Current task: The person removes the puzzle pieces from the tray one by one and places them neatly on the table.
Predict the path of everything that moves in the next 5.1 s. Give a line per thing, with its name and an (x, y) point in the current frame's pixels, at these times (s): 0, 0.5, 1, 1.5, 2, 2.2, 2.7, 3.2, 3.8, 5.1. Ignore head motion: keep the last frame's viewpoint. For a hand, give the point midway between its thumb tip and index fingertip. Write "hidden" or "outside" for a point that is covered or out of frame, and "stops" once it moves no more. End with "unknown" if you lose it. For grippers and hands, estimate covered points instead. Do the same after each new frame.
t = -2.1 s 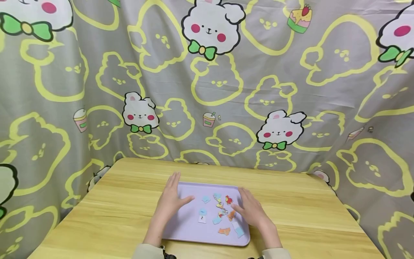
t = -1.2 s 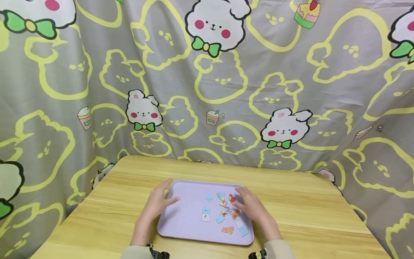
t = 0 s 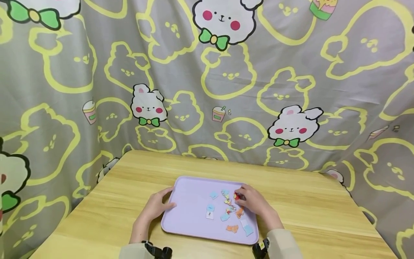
red puzzle piece: (237, 196) (237, 196) (235, 195) (234, 192) (237, 193) (239, 193) (247, 194) (258, 196) (266, 199) (262, 202)
right hand: (236, 199) (236, 200) (234, 200) (232, 195) (236, 196) (238, 196) (246, 197) (256, 200) (265, 201) (261, 204)

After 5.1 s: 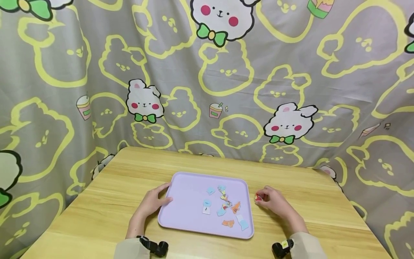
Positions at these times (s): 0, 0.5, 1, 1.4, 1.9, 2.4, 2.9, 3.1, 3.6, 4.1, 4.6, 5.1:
right hand: (257, 200) (256, 201) (253, 199) (244, 201) (238, 205) (236, 210) (236, 209) (237, 209) (237, 210) (238, 209) (238, 208) (237, 205)

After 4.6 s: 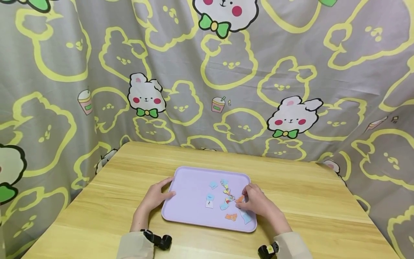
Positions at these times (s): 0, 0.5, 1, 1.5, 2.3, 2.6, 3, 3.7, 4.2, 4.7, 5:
orange puzzle piece: (241, 199) (240, 198) (241, 192) (244, 192) (260, 192) (266, 193) (270, 193) stops
right hand: (240, 202) (240, 200) (241, 194) (244, 194) (260, 194) (266, 195) (271, 195) stops

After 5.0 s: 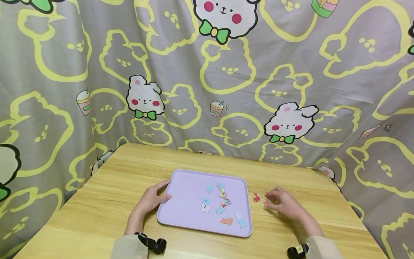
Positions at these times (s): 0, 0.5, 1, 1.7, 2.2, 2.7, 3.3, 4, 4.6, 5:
light blue and white puzzle piece: (241, 221) (241, 221) (241, 221) (241, 219) (241, 219) (239, 215) (242, 208) (255, 204) (267, 202) (273, 201)
right hand: (266, 202) (255, 207) (245, 216) (240, 223) (240, 222) (238, 217) (242, 211) (256, 207) (267, 205) (274, 204)

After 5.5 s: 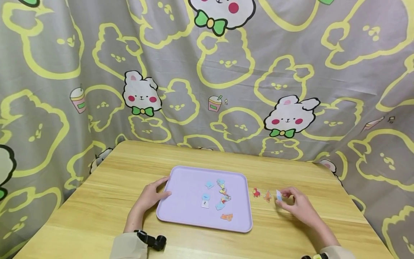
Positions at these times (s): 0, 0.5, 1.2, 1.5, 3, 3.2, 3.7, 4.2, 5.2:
right hand: (280, 198) (280, 199) (279, 201) (279, 201) (266, 200) (260, 202) (243, 208) (231, 218) (229, 219)

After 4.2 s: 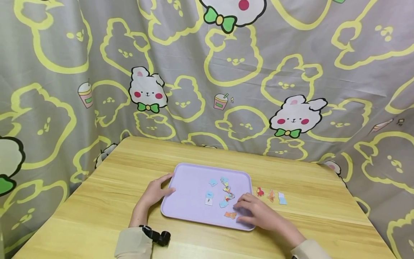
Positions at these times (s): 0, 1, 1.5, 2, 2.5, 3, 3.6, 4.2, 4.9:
orange puzzle piece: (230, 214) (230, 214) (231, 209) (231, 202) (239, 200) (254, 197) (268, 196) (280, 197) (293, 198)
right hand: (236, 217) (233, 217) (233, 214) (235, 208) (242, 206) (257, 204) (272, 201) (283, 201) (298, 202)

